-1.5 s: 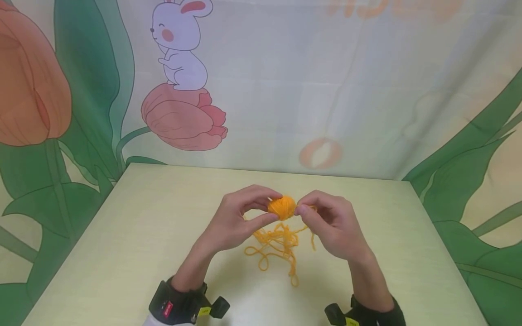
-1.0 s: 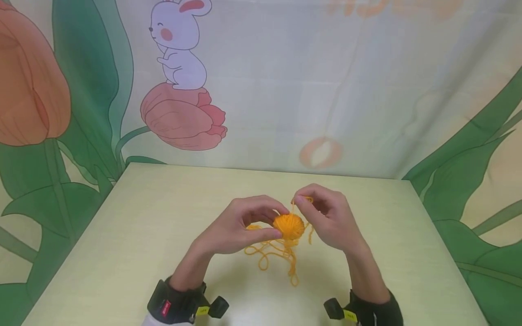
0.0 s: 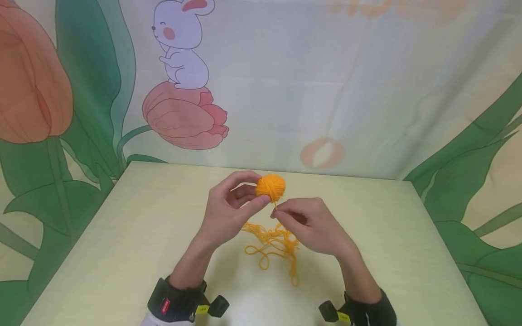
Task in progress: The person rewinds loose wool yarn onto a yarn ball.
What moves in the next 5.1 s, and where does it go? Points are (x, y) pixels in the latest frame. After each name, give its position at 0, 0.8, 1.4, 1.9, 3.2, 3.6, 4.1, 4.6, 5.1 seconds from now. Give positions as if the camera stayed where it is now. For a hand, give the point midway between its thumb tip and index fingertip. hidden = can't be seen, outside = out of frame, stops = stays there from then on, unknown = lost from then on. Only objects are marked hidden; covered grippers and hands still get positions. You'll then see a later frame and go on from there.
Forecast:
orange yarn ball: (271, 187) (276, 193) (285, 211) (288, 222) (272, 189) (277, 193) (283, 207) (290, 222) (284, 209)
left hand: (259, 188) (266, 192) (275, 208) (274, 216) (261, 189) (266, 193) (273, 205) (276, 217) (271, 206)
right hand: (268, 213) (275, 214) (288, 201) (283, 197) (268, 216) (276, 211) (286, 202) (285, 198) (274, 199)

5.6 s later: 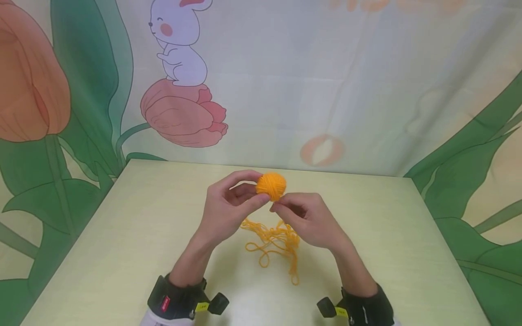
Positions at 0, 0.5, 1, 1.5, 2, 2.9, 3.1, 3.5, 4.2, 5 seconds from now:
orange yarn ball: (272, 187) (271, 185) (275, 190) (282, 200) (289, 222) (273, 191) (268, 185) (270, 184) (278, 194) (289, 222)
loose orange yarn: (277, 242) (277, 242) (277, 242) (281, 244) (283, 248) (281, 246) (280, 246) (280, 246) (286, 246) (301, 251)
left hand: (260, 187) (260, 186) (264, 189) (271, 198) (276, 216) (261, 190) (258, 185) (259, 185) (267, 193) (277, 216)
right hand: (267, 207) (270, 210) (277, 207) (290, 199) (287, 197) (270, 200) (269, 205) (270, 209) (284, 203) (287, 199)

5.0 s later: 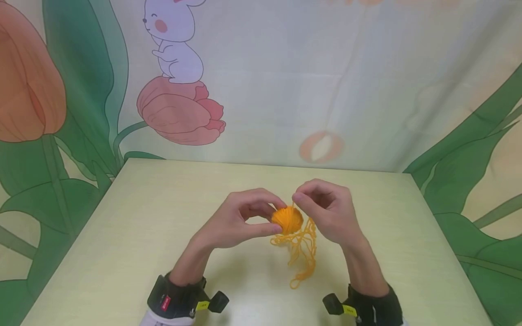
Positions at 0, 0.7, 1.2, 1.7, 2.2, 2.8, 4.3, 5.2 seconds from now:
orange yarn ball: (287, 220) (279, 208) (269, 190) (268, 188) (268, 191) (276, 201) (269, 189) (273, 194)
left hand: (275, 214) (266, 205) (257, 189) (261, 186) (261, 189) (270, 200) (259, 188) (264, 194)
right hand: (284, 196) (271, 198) (267, 203) (268, 212) (267, 219) (279, 209) (267, 206) (274, 213)

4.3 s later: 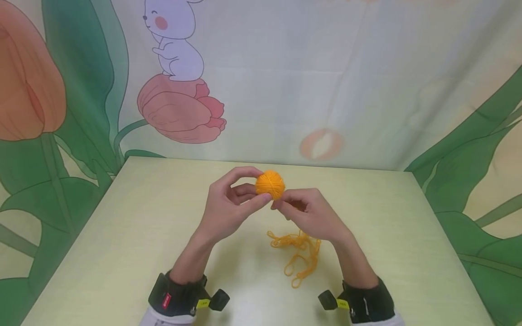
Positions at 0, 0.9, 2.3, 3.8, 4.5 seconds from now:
orange yarn ball: (270, 185) (274, 190) (281, 202) (273, 189) (285, 211)
left hand: (260, 185) (265, 190) (269, 201) (266, 189) (276, 207)
right hand: (268, 203) (275, 209) (274, 196) (276, 207) (286, 194)

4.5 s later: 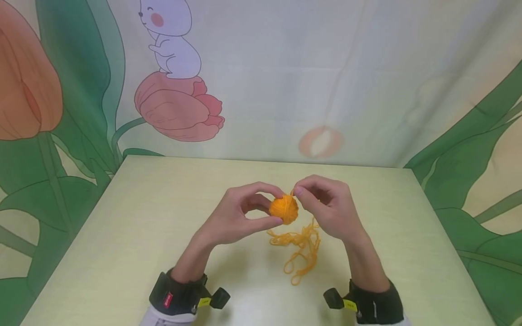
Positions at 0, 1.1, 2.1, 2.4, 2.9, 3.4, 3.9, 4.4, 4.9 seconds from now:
orange yarn ball: (284, 209) (271, 187) (272, 185) (276, 195) (284, 210) (281, 203) (272, 186) stops
loose orange yarn: (300, 247) (299, 248) (294, 244) (299, 246) (300, 242) (297, 242) (293, 237) (295, 242) (300, 236)
left hand: (275, 205) (261, 186) (264, 186) (268, 194) (273, 207) (269, 201) (261, 186) (258, 181) (262, 184)
right hand: (285, 192) (269, 198) (273, 203) (280, 196) (286, 188) (275, 189) (266, 197) (264, 206) (272, 204)

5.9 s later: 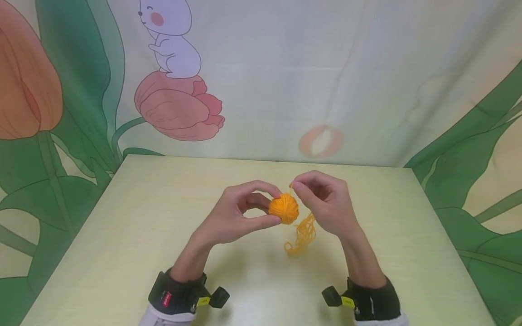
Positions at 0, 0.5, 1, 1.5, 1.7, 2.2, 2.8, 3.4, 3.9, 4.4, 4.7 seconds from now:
orange yarn ball: (284, 208) (279, 201) (272, 190) (267, 184) (266, 185) (269, 187) (276, 193) (282, 210) (275, 196) (267, 180) (265, 178)
loose orange yarn: (303, 235) (297, 239) (294, 240) (291, 241) (288, 240) (293, 238) (303, 228) (301, 226) (299, 230) (296, 235) (295, 241)
left hand: (272, 205) (267, 200) (264, 187) (259, 184) (259, 185) (261, 186) (267, 191) (271, 204) (264, 194) (256, 180) (255, 178)
right hand: (284, 186) (271, 190) (267, 200) (263, 205) (263, 207) (269, 204) (284, 191) (281, 186) (269, 190) (264, 198) (264, 203)

